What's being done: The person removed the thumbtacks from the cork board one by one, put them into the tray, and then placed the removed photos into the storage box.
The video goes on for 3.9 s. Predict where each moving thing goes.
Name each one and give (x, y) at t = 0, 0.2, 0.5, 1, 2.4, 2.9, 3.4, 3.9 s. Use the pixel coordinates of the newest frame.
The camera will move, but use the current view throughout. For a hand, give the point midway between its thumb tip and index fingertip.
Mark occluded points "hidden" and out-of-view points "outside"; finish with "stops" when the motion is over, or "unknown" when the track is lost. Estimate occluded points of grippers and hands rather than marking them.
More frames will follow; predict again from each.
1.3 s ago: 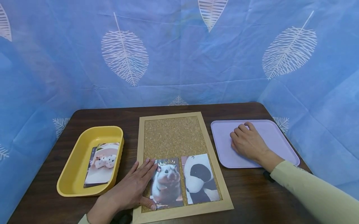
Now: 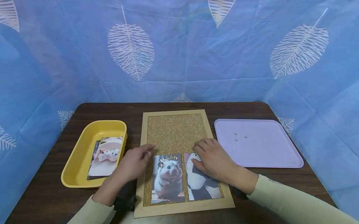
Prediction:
crowned white hamster photo: (168, 179) (168, 179) (168, 179) (168, 179) (162, 170) (149, 163) (99, 144) (94, 151)
left hand: (157, 150) (156, 146) (156, 142) (159, 141) (159, 158) (144, 148) (96, 128) (95, 137)
right hand: (197, 154) (186, 167) (182, 176) unknown

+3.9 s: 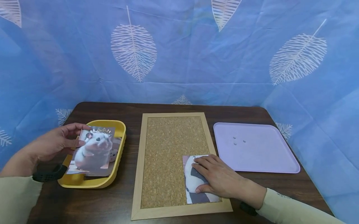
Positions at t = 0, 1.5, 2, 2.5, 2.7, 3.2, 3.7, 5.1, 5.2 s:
crowned white hamster photo: (93, 151) (101, 159) (100, 160) (100, 159) (100, 159) (102, 162) (109, 156) stops
left hand: (94, 137) (103, 146) (104, 148) (103, 145) (103, 147) (100, 149) (138, 150) (195, 179) unknown
right hand: (197, 177) (197, 177) (197, 178) (197, 178) (197, 178) (198, 178) (204, 169) (212, 153) (209, 152)

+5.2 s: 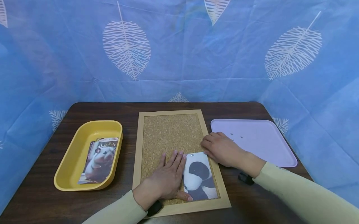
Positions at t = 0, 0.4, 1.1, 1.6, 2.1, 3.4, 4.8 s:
right hand: (206, 149) (196, 154) stops

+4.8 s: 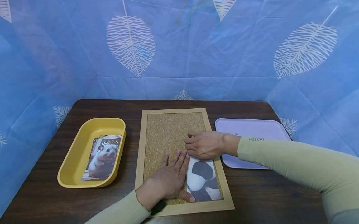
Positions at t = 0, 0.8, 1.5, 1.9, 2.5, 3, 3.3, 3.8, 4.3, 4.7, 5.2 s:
right hand: (197, 154) (195, 151) (214, 139) (231, 139) (258, 139) (259, 140) (258, 140) (250, 138) (231, 147) (218, 153) (212, 167)

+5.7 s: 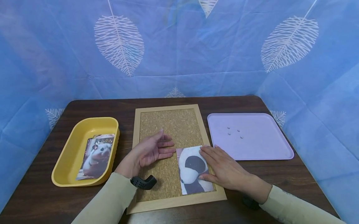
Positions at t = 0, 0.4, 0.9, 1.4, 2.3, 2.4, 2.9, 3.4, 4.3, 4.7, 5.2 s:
black and white panda photo: (195, 170) (195, 170) (195, 170) (195, 170) (188, 160) (188, 159) (186, 158) (181, 153) (167, 152) (157, 148) (136, 143)
left hand: (171, 134) (174, 133) (180, 138) (186, 152) (184, 150) (184, 150) (182, 147) (177, 143) (163, 140) (154, 137) (133, 132)

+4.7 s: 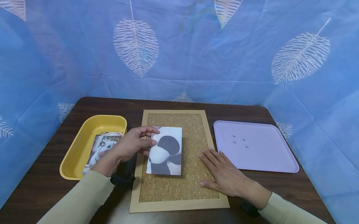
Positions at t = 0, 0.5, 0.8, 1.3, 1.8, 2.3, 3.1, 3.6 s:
black and white panda photo: (165, 150) (145, 143) (134, 142) (113, 142) (100, 143) (97, 147) (102, 150) (101, 152)
left hand: (162, 138) (143, 132) (131, 130) (112, 130) (99, 131) (98, 135) (104, 139) (104, 142)

